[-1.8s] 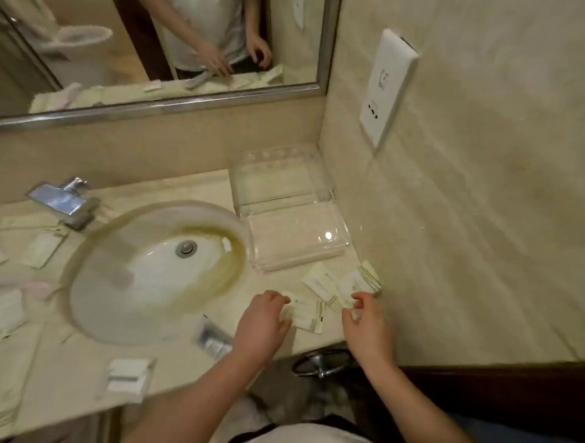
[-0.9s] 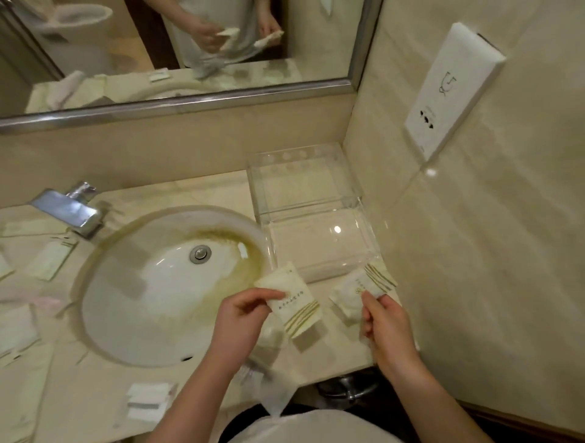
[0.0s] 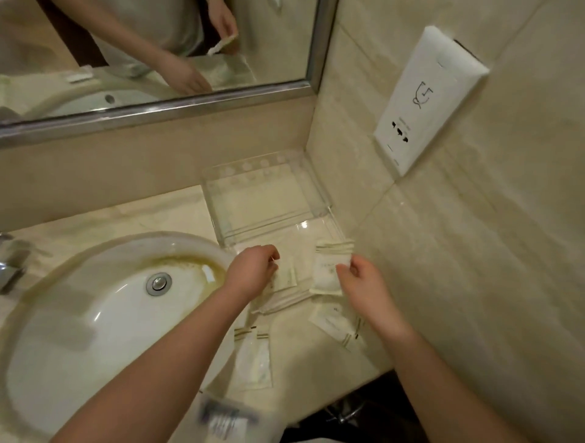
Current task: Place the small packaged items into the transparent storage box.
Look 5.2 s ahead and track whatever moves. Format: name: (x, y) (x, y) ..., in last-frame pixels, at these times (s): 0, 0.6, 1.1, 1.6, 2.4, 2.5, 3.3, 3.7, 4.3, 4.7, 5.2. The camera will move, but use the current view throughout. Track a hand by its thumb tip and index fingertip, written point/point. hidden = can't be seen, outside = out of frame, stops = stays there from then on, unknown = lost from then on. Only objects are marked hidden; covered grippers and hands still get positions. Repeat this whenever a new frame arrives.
small cream striped sachet: (282, 277) (269, 273) stops
small cream striped sachet: (332, 268) (306, 263) stops
small cream striped sachet: (252, 359) (252, 359) (252, 359) (257, 358) (246, 331) (248, 323) (270, 249) (272, 245) (257, 247) stops
small cream striped sachet: (335, 324) (335, 324) (335, 324) (330, 317) (312, 312) (315, 309) (333, 262) (312, 233) (301, 234) stops
left hand: (272, 262)/(276, 256) (288, 303)/(283, 288) (266, 306)/(275, 296) (253, 358)/(248, 322) (224, 345)/(241, 339) (219, 344)/(238, 328) (254, 250)/(266, 243) (254, 260)/(254, 242) (279, 288)/(273, 277) (278, 285)/(267, 267) (295, 278)/(280, 250)
right hand: (340, 265)/(341, 275) (309, 246)/(303, 245) (318, 259)/(320, 246) (325, 328)/(340, 300) (317, 320)/(312, 313) (324, 319)/(315, 314) (339, 268)/(350, 247) (325, 227)/(326, 220) (313, 241)/(318, 221) (303, 262)/(301, 235) (307, 262)/(307, 235)

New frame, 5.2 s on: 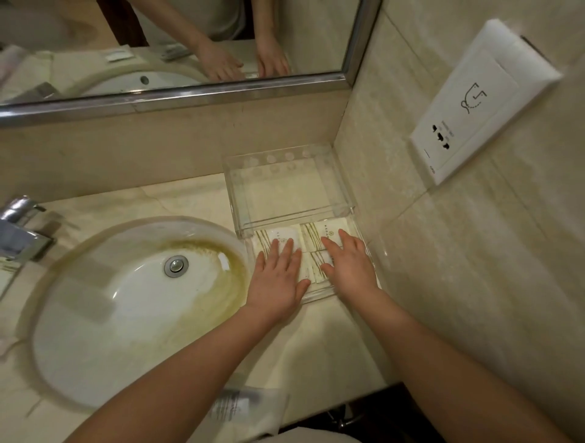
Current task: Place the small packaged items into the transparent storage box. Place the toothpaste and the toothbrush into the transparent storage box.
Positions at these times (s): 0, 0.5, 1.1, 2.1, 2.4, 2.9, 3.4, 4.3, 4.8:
small white packet with gray stripe: outside outside outside (147, 371) (233, 299) (313, 265) (309, 274) (293, 275) (302, 268)
gray toothpaste tube in clear wrapper: (242, 406) (242, 406) (231, 384) (239, 358) (304, 329) (344, 241) (301, 240) (282, 250) (274, 250)
left hand: (309, 277)/(297, 247) (306, 284)/(294, 255) (190, 395)/(194, 358) (132, 374)/(130, 381) (216, 312)/(213, 311) (305, 270)/(299, 268) (295, 284)/(288, 277) (321, 318)/(306, 280) (279, 316)/(272, 279)
right hand: (323, 262)/(325, 235) (321, 262)/(323, 236) (216, 414)/(221, 377) (215, 355)/(209, 354) (288, 326)/(280, 322) (340, 239)/(350, 223) (312, 231)/(300, 224) (286, 249)/(284, 233) (273, 265)/(269, 248)

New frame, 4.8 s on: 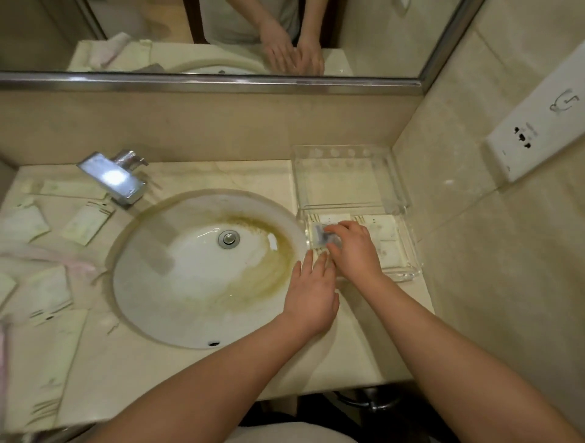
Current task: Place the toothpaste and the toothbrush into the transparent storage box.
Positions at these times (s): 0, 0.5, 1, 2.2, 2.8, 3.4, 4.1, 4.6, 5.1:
gray toothpaste tube in clear wrapper: (325, 236) (340, 231) stops
long narrow cream packet: outside outside outside outside (110, 292) (251, 282) (375, 258) (358, 266) hidden
long wide cream striped packet: (53, 367) (53, 367) (53, 367) (90, 367) (207, 322) (307, 275) (418, 253) (361, 254) (350, 269)
left hand: (333, 289)/(329, 256) (81, 370)/(86, 346) outside outside (120, 324)/(113, 298) (246, 295)/(252, 286) (356, 251)/(361, 249) (325, 265)/(329, 251) (330, 275)/(336, 255)
right hand: (330, 244)/(327, 229) (144, 325)/(142, 298) (43, 382)/(24, 358) (65, 372)/(71, 364) (185, 324)/(180, 320) (310, 279)/(299, 265) (429, 247)/(424, 234) (380, 244)/(371, 239) (361, 255)/(351, 253)

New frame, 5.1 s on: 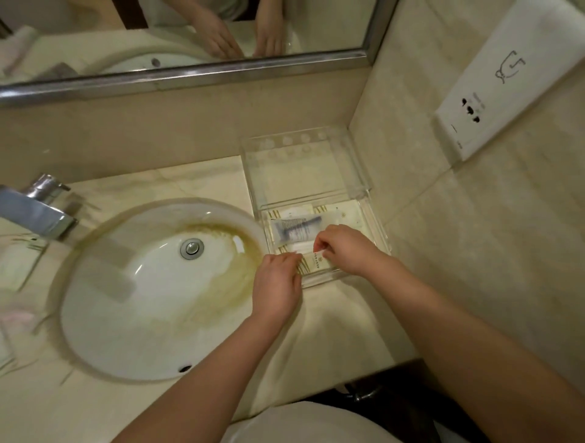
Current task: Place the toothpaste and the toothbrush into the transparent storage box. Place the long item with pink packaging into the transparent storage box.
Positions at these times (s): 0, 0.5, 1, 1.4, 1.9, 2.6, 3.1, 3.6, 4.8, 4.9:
long wide cream striped packet: (322, 260) (298, 266) (324, 257) stops
pink wrapped toothbrush: outside outside outside outside outside (147, 328) (255, 296) (270, 274) (289, 235) (299, 221)
pink wrapped toothbrush: (16, 320) (16, 320) (16, 320) outside (17, 294) (227, 254) (325, 257) (331, 237) (353, 223) (357, 221)
left hand: (295, 278)/(299, 255) (270, 281)/(276, 262) outside outside outside (139, 342)/(148, 335) (223, 317)/(235, 319) (242, 288)/(251, 280) (296, 235)/(296, 234) (304, 216)/(299, 224)
right hand: (325, 250)/(316, 249) (289, 263)/(285, 249) (91, 383)/(86, 363) outside/(8, 322) (20, 301)/(40, 304) (250, 285)/(246, 291) (361, 287)/(355, 276) (365, 268)/(358, 255) (377, 254)/(372, 245) (379, 251)/(376, 242)

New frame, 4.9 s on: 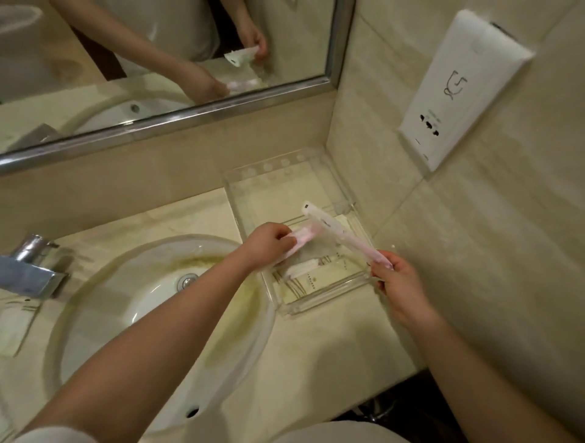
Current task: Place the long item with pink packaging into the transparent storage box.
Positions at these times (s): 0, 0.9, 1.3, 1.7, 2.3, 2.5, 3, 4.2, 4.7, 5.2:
pink wrapped toothbrush: (288, 245) (299, 230) stops
pink wrapped toothbrush: (346, 236) (332, 260) (312, 281) (310, 268) (319, 273) (322, 271) (336, 274) (304, 244) (306, 240) (304, 239)
left hand: (292, 239)/(289, 248) (282, 203)/(289, 210) (287, 287)/(282, 298) (288, 283)/(283, 287) (299, 286)/(287, 292) (300, 255)/(300, 256) (333, 255)/(324, 231) (261, 249)/(259, 255) (277, 267)/(272, 248) (301, 276)/(282, 248)
right hand: (371, 264)/(366, 256) (369, 277)/(363, 272) (344, 265)/(341, 258) (345, 249)/(336, 250) (342, 247)/(336, 246) (345, 249)/(339, 248) (359, 251)/(353, 250) (333, 237)/(341, 228) (335, 238)/(343, 220) (328, 250)/(328, 230)

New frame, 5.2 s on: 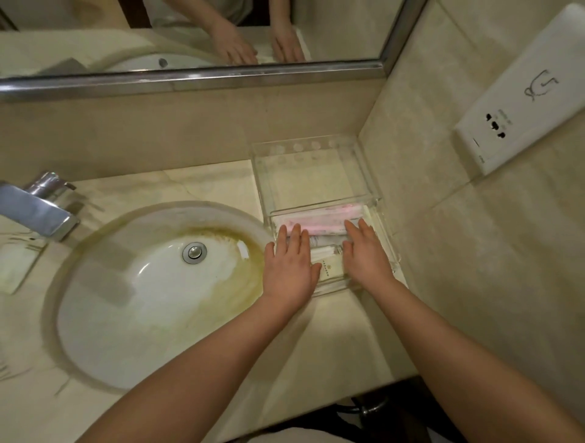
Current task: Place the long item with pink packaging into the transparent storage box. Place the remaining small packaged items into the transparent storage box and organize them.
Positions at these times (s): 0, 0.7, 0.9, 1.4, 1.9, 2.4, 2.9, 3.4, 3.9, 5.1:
small cream striped sachet: hidden outside outside outside outside outside (235, 332) (292, 286) (308, 234) (318, 221)
small cream striped sachet: hidden outside outside outside outside (82, 337) (306, 341) (349, 294) (373, 243) (366, 221)
left hand: (319, 262)/(303, 230) (196, 318)/(167, 292) (84, 368)/(52, 345) outside outside outside (217, 339)/(218, 338) (281, 298)/(276, 288) (293, 243)/(291, 238) (304, 227)/(308, 227)
right hand: (347, 241)/(349, 221) (212, 289)/(207, 261) (124, 331)/(117, 298) outside outside (98, 325)/(113, 319) (312, 339)/(311, 332) (352, 296)/(353, 291) (382, 249)/(380, 245) (370, 225)/(376, 218)

